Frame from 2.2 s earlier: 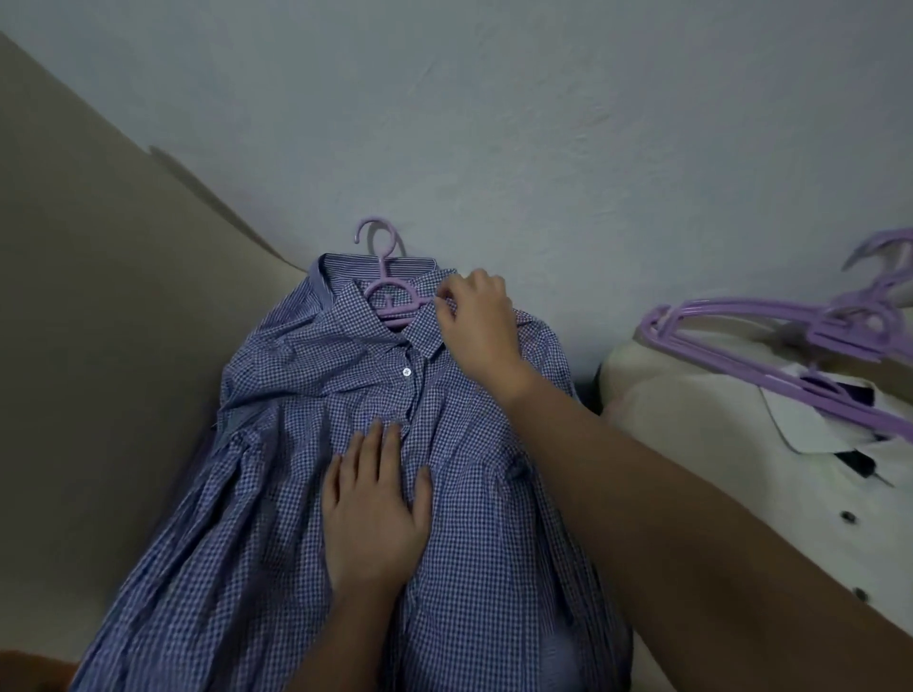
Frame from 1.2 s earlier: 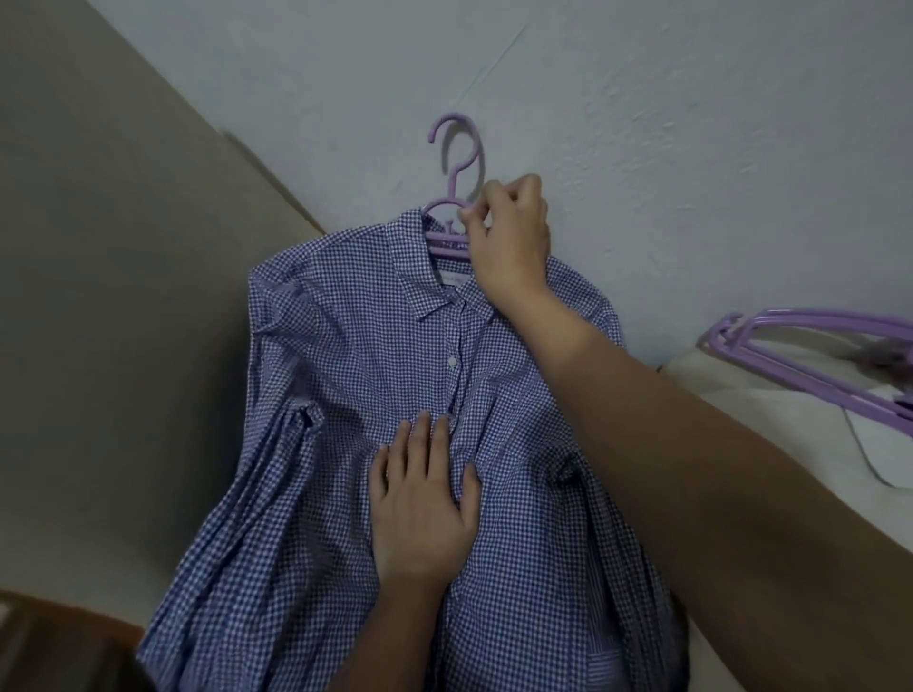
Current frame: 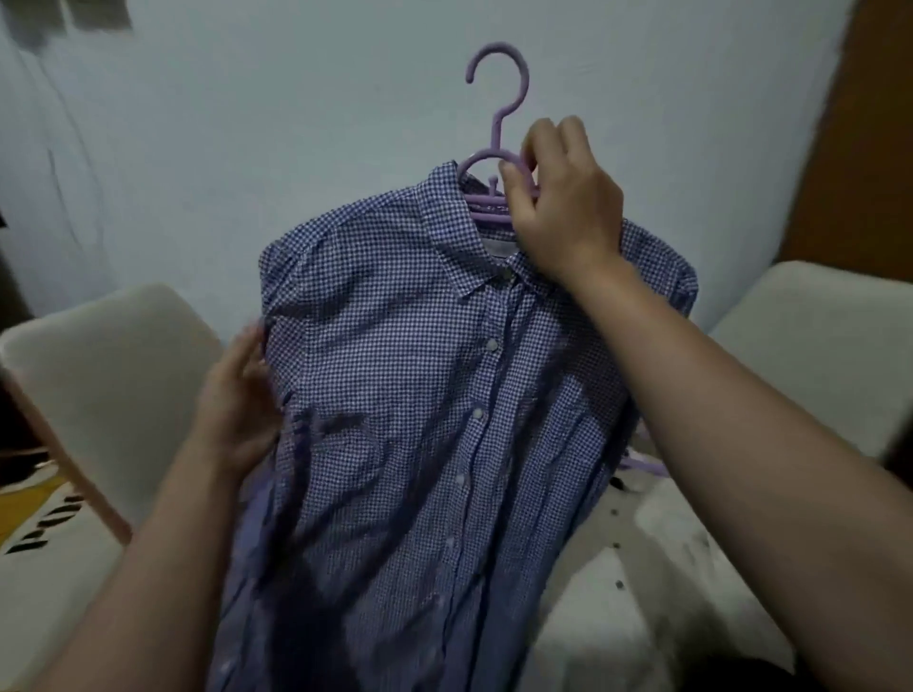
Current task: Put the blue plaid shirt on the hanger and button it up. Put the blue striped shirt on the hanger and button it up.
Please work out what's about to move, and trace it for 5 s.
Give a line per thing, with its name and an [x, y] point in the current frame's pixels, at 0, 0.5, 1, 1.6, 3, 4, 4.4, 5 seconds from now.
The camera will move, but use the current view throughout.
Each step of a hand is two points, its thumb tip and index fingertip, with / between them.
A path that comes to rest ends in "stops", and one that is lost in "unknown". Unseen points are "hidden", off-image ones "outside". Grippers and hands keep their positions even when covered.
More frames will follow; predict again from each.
blue plaid shirt: [449, 428] [731, 480] [802, 571] [725, 547] [620, 607] [628, 625] [620, 600] [611, 607]
purple plastic hanger: [494, 190] [890, 217] [906, 339] [805, 350] [629, 439] [617, 465] [615, 441] [616, 454]
bunch of purple hangers: [645, 465] [645, 465] [645, 465] [645, 465] [645, 465] [622, 358] [629, 341] [605, 417]
left hand: [278, 323]/[317, 336] [558, 394]/[548, 391] [514, 547]/[503, 521] [774, 346]/[761, 348] [614, 432]/[597, 451] [601, 461]/[588, 480] [596, 439]/[586, 447] [590, 446]/[571, 451]
right hand: [512, 162]/[530, 160] outside outside [806, 322]/[823, 327] [629, 432]/[639, 432] [673, 365]/[674, 357] [679, 350]/[680, 346] [643, 421]/[648, 404]

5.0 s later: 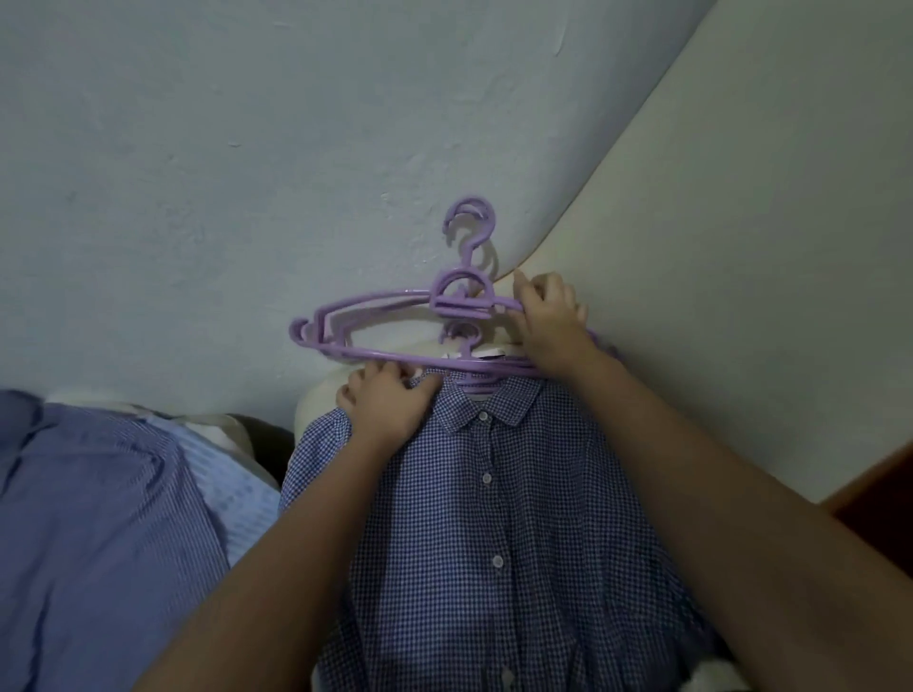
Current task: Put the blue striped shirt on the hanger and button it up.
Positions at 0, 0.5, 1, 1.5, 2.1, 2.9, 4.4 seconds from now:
bunch of purple hangers: [456, 311] [444, 327] stops
purple plastic hanger: hidden [423, 226] outside outside [73, 428] outside outside
blue striped shirt: [93, 542] [93, 542] [81, 610] [163, 595] [176, 611] [122, 638] [109, 633]
left hand: [436, 371]/[411, 378] [331, 388]/[301, 379] outside outside outside outside outside
right hand: [513, 311]/[518, 278] [505, 232]/[518, 255] outside outside/[53, 357] [132, 391]/[158, 396] outside [128, 403]/[105, 413]

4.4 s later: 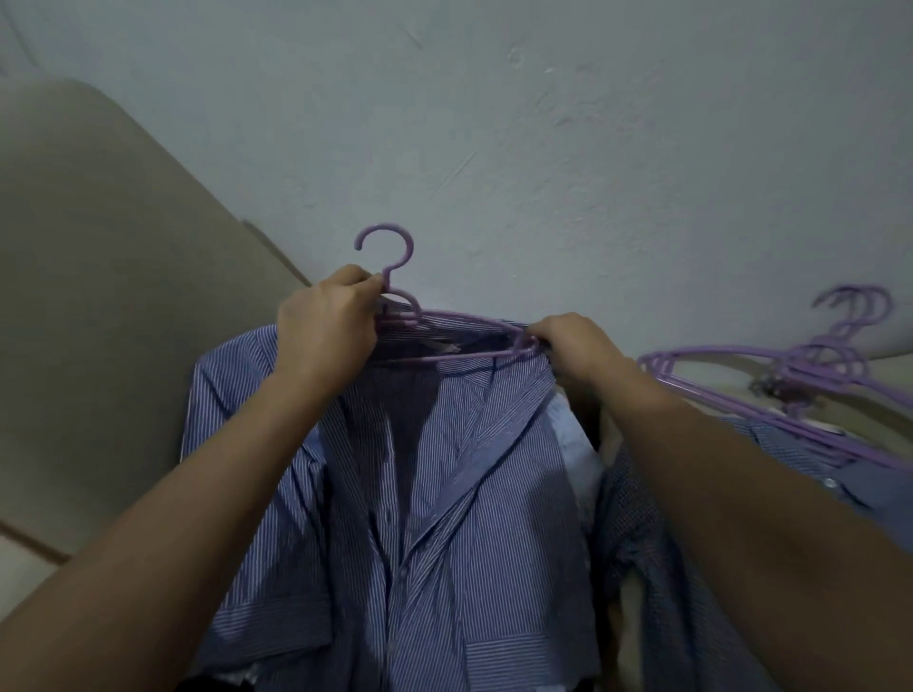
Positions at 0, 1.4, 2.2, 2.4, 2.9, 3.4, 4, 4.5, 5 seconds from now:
purple plastic hanger: [397, 317] [409, 356] stops
blue striped shirt: [407, 492] [406, 482] [402, 451] [402, 448] [406, 455] [406, 462] stops
left hand: [363, 293]/[375, 285] [392, 380]/[386, 386] [378, 350]/[372, 364] [386, 357]/[379, 370] [367, 348]/[364, 356] [408, 411]/[390, 414] [383, 428]/[385, 433] [388, 421]/[385, 425] [394, 419]/[394, 427]
right hand: [549, 349]/[528, 350] [438, 368]/[432, 385] [424, 360]/[430, 357] [419, 359]/[430, 356] [424, 350]/[424, 344] [411, 414]/[408, 414] [401, 430]/[404, 419] [396, 421]/[406, 425] [396, 416]/[408, 424]

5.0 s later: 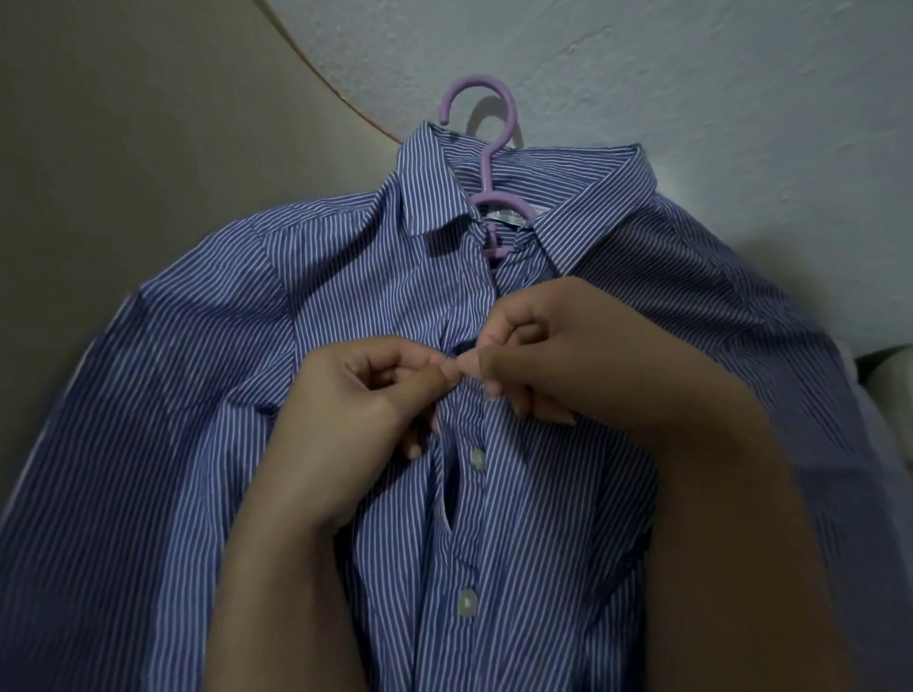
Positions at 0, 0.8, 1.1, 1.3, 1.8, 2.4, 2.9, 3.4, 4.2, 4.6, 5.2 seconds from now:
blue striped shirt: [464, 442] [463, 450] [465, 449] [464, 453] [469, 456] [469, 456] [465, 458] [465, 523] [459, 578] [467, 587] [470, 606]
left hand: [457, 364]/[454, 380] [452, 343]/[454, 360] [452, 348]/[464, 355] [443, 361]/[457, 356] [463, 364]/[462, 354] [478, 372]/[470, 357] [437, 356]/[441, 354] [411, 379]/[426, 359] [434, 487]/[434, 498] [446, 473]/[446, 490] [446, 485]/[452, 479]
right hand: [463, 362]/[487, 381] [461, 356]/[481, 377] [460, 360]/[484, 379] [460, 360]/[494, 384] [491, 357]/[491, 387] [469, 346]/[482, 384] [475, 372]/[481, 389] [504, 387]/[481, 391] [485, 486]/[480, 493] [485, 485]/[485, 501] [472, 478]/[472, 488]

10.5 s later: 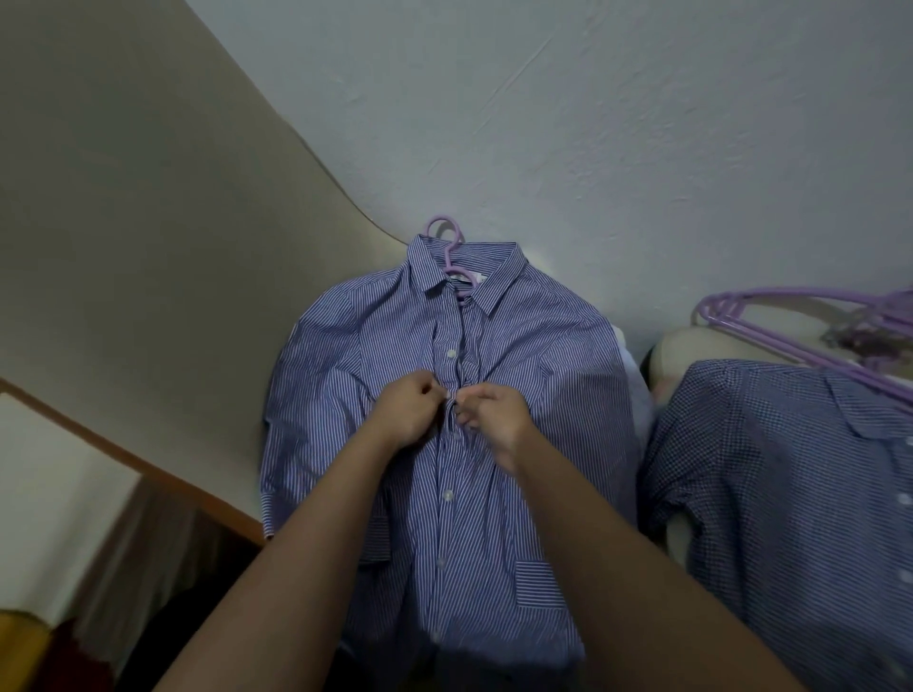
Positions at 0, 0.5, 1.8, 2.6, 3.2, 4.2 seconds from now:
blue striped shirt: [452, 451] [451, 461] [454, 463] [453, 460] [455, 455] [455, 472]
left hand: [443, 389]/[439, 402] [436, 438]/[434, 441] [438, 458]/[438, 461] [441, 456]/[443, 454] [440, 461]/[443, 455] [447, 525]/[435, 503]
right hand: [463, 406]/[454, 401] [460, 451]/[456, 448] [450, 457]/[452, 458] [452, 444]/[453, 455] [452, 434]/[455, 448] [467, 516]/[458, 504]

